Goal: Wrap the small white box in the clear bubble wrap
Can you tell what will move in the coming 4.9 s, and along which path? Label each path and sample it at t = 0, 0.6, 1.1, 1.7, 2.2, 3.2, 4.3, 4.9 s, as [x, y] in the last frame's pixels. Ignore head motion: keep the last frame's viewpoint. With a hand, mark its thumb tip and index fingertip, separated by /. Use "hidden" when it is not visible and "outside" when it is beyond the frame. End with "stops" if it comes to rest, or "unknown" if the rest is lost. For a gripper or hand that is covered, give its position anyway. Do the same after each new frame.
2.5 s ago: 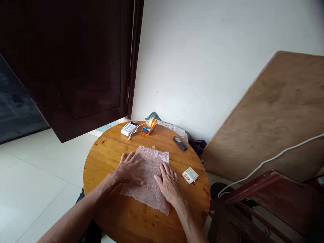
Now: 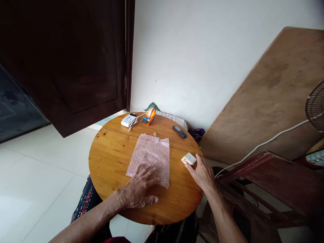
clear bubble wrap sheet: [150, 159] [144, 156] [148, 155] [147, 157] [145, 158] [153, 153] [152, 160] [146, 159]
small white box: [189, 159] [150, 152] [160, 152] [152, 159] [151, 159] [154, 159] [152, 168] [144, 166]
left hand: [158, 204]/[161, 181] [160, 207]/[161, 181] [154, 179]/[153, 177] [151, 189]/[156, 180] [148, 190]/[151, 181] [147, 157]/[148, 157] [144, 164]/[146, 163] [130, 159]/[128, 155]
right hand: [189, 163]/[194, 155] [154, 157]/[151, 147] [161, 156]/[159, 149] [154, 164]/[152, 156] [155, 165]/[155, 150] [163, 158]/[163, 164] [164, 167]/[163, 163] [146, 173]/[144, 165]

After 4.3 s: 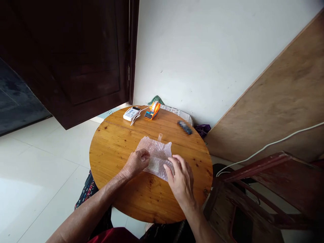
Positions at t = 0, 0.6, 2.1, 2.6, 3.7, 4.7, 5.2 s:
clear bubble wrap sheet: [155, 157] [148, 154] [161, 159] [160, 160] [162, 161] [156, 154] [157, 153]
small white box: [155, 165] [146, 162] [159, 165] [159, 167] [160, 167] hidden hidden
left hand: [146, 160]/[149, 159] [131, 154]/[130, 150] [152, 164]/[153, 166] [152, 166]/[156, 157] [152, 165]/[154, 166] [152, 164]/[155, 154] [152, 167]/[157, 153]
right hand: [167, 164]/[166, 160] [148, 169]/[146, 161] [165, 160]/[163, 159] [166, 167]/[174, 157] [165, 166]/[167, 159] [156, 168]/[155, 154] [164, 157]/[161, 155]

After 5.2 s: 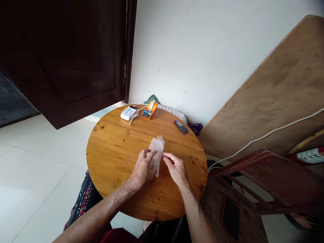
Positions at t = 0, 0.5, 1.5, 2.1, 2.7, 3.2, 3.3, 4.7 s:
clear bubble wrap sheet: [156, 153] [157, 153] [155, 160] [152, 168] [152, 164] [152, 164] [152, 164] [152, 156]
small white box: hidden hidden hidden hidden [151, 167] [152, 166] [152, 166] [152, 156]
left hand: [151, 167]/[156, 152] [153, 167]/[158, 163] [152, 164]/[148, 149] [147, 170]/[154, 157] [152, 164]/[148, 151] [152, 162]/[149, 145] [152, 162]/[149, 145] [149, 157]/[150, 150]
right hand: [164, 156]/[160, 155] [161, 148]/[162, 148] [155, 159]/[154, 157] [156, 173]/[150, 165] [153, 159]/[152, 160] [152, 150]/[152, 152] [153, 149]/[153, 151] [156, 147]/[153, 148]

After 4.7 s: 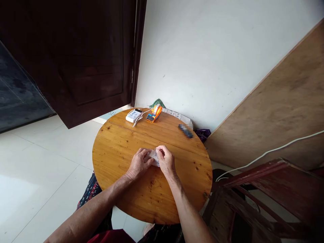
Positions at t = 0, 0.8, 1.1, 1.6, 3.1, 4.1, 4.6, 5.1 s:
right hand: [158, 150]/[155, 151] [157, 161]/[151, 157] [158, 169]/[151, 165] [165, 156]/[164, 153] [157, 149]/[153, 150] [156, 151]/[153, 153] [157, 153]/[152, 155] [164, 166]/[157, 158]

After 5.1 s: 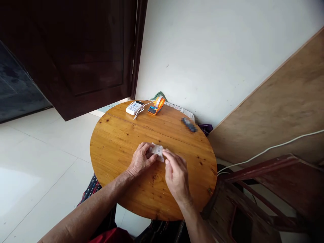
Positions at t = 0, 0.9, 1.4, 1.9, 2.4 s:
right hand: [167, 161]/[160, 152] [157, 137]/[157, 132] [160, 144]/[155, 142] [161, 144]/[157, 142] [162, 148]/[156, 144]

